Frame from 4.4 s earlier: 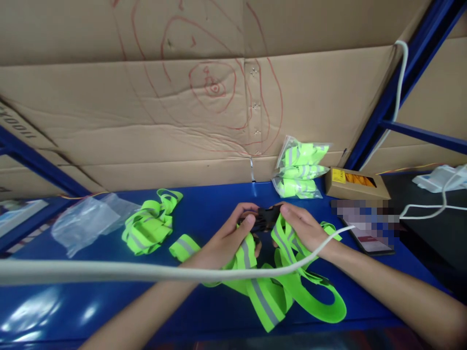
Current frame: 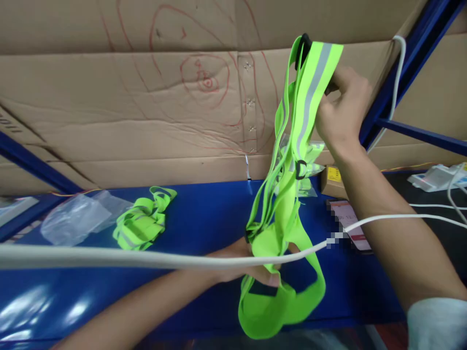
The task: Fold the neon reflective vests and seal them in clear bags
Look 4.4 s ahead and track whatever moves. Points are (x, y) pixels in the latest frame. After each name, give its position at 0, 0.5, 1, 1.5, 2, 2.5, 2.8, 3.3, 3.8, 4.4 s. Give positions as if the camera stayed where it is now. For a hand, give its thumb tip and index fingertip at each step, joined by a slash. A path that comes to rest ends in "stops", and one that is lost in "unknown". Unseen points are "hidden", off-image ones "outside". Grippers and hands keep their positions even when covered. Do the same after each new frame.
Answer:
neon reflective strap vest: (283, 199) (275, 197) (252, 182) (247, 228) (232, 213) (234, 213) (240, 210) (238, 209) (235, 213) (235, 219)
left hand: (287, 291)/(296, 251) (272, 273)/(271, 278) (195, 191)/(203, 184) (204, 191)/(218, 185) (272, 247)/(279, 221) (266, 231)/(271, 235) (262, 228)/(264, 231) (279, 230)/(277, 233) (262, 221)/(265, 222) (280, 261)/(283, 242)
right hand: (309, 82)/(308, 96) (306, 103)/(308, 113) (296, 177)/(281, 172) (299, 254)/(283, 247) (297, 277)/(290, 275) (298, 286)/(293, 286) (296, 288)/(291, 288) (300, 280)/(292, 280) (297, 287)/(293, 288) (296, 298)/(288, 292)

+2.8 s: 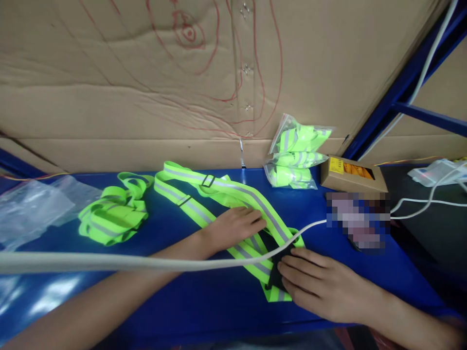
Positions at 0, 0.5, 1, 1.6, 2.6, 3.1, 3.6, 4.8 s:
neon reflective strap vest: (232, 202) (230, 202) (225, 206) (226, 214) (227, 214) (236, 225) (237, 219) (242, 208)
left hand: (256, 223)/(258, 225) (275, 227)/(272, 229) (256, 215)/(259, 216) (275, 261)/(279, 239) (262, 237)/(277, 227) (302, 342)/(284, 288) (293, 305)/(293, 276) (266, 240)/(273, 228)
right hand: (291, 289)/(285, 288) (296, 282)/(287, 281) (292, 288)/(288, 288) (291, 301)/(282, 294) (290, 331)/(280, 320) (307, 281)/(295, 260) (309, 281)/(296, 237) (283, 229)/(282, 211)

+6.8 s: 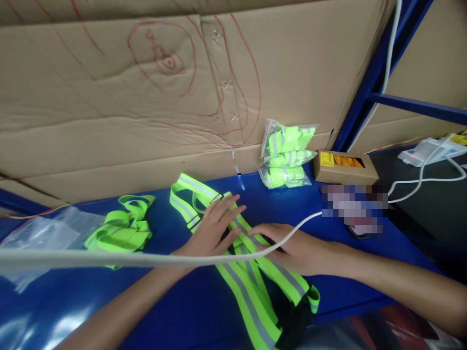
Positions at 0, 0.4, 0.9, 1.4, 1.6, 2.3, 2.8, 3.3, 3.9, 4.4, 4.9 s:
neon reflective strap vest: (244, 253) (240, 239) (235, 227) (228, 220) (227, 220) (220, 216) (230, 221) (233, 223) (240, 250) (234, 222) (234, 227)
left hand: (237, 229)/(243, 212) (234, 215)/(243, 209) (277, 275)/(283, 257) (271, 255)/(288, 239) (269, 259)/(285, 240) (263, 236)/(276, 227) (262, 251)/(273, 232) (261, 237)/(275, 227) (268, 238)/(266, 234) (268, 239)/(270, 234) (259, 229)/(268, 222)
right hand: (258, 251)/(247, 239) outside/(264, 305) (291, 333)/(272, 319) (280, 308)/(278, 299) (267, 288)/(271, 281) (260, 296)/(258, 267) (254, 265)/(249, 259) (260, 284)/(244, 268) (263, 303)/(247, 302) (258, 261)/(243, 255) (260, 284)/(245, 260)

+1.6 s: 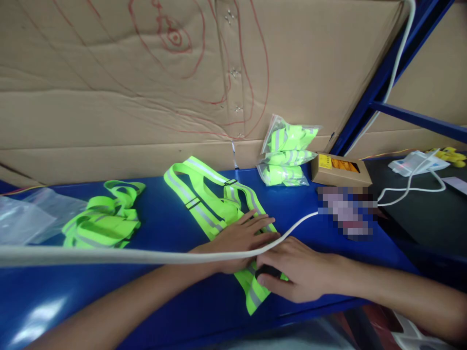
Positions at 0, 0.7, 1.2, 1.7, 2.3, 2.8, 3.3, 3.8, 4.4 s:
neon reflective strap vest: (223, 214) (216, 209) (226, 214) (229, 217) (234, 244) (230, 216) (229, 221) (235, 219) (245, 265)
left hand: (262, 254)/(279, 236) (258, 232)/(272, 223) (256, 247)/(268, 228) (257, 233)/(271, 224) (263, 234)/(261, 230) (263, 235)/(265, 230) (254, 224)/(264, 218) (258, 241)/(271, 230) (262, 256)/(274, 241)
right hand: (261, 283)/(265, 276) (252, 291)/(251, 262) (249, 259)/(244, 254) (254, 279)/(238, 262) (256, 297)/(240, 296) (253, 256)/(239, 250) (253, 279)/(240, 254) (249, 269)/(243, 259) (251, 309)/(244, 272)

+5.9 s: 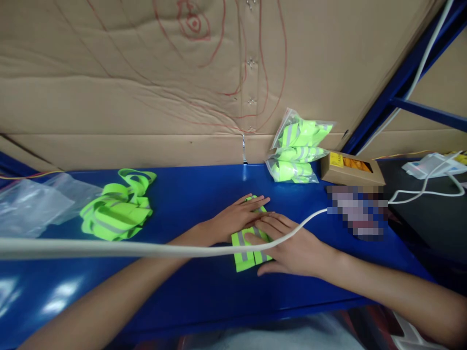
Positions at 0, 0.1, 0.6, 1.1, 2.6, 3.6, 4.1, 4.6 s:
neon reflective strap vest: (250, 243) (250, 243) (246, 239) (253, 230) (264, 234) (271, 241) (267, 231) (277, 219)
clear plastic zip bag: (31, 207) (31, 207) (31, 207) (31, 207) (31, 207) (31, 207) (5, 213) (102, 158)
left hand: (261, 228)/(274, 214) (260, 215)/(270, 208) (258, 212)/(266, 206) (243, 189)/(245, 194) (259, 250)/(260, 208) (273, 266)/(279, 219) (29, 182)/(19, 204) (115, 169)/(134, 163)
right hand: (258, 275)/(248, 237) (257, 270)/(248, 237) (249, 257)/(248, 234) (248, 213)/(253, 214) (260, 264)/(254, 214) (268, 247)/(261, 240) (274, 235)/(263, 223) (276, 230)/(273, 212)

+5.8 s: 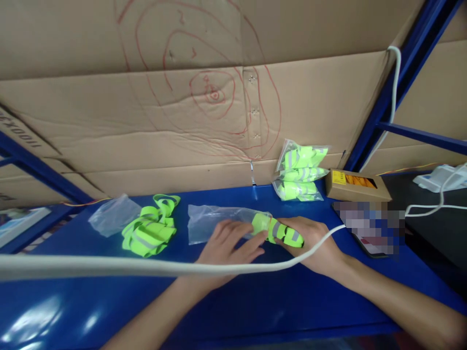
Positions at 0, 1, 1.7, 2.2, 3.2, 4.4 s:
neon reflective strap vest: (277, 231) (272, 251) (260, 246) (243, 245) (243, 240) (260, 279)
clear plastic zip bag: (219, 224) (219, 250) (233, 243) (239, 245) (249, 236) (261, 274)
left hand: (260, 249)/(265, 231) (291, 287)/(273, 242) (283, 275)/(272, 230) (273, 256)/(278, 228) (257, 257)/(262, 216) (250, 229)/(257, 237)
right hand: (280, 238)/(273, 226) (266, 266)/(274, 238) (268, 243)/(257, 227) (266, 250)/(257, 237) (278, 259)/(271, 220) (285, 251)/(278, 235)

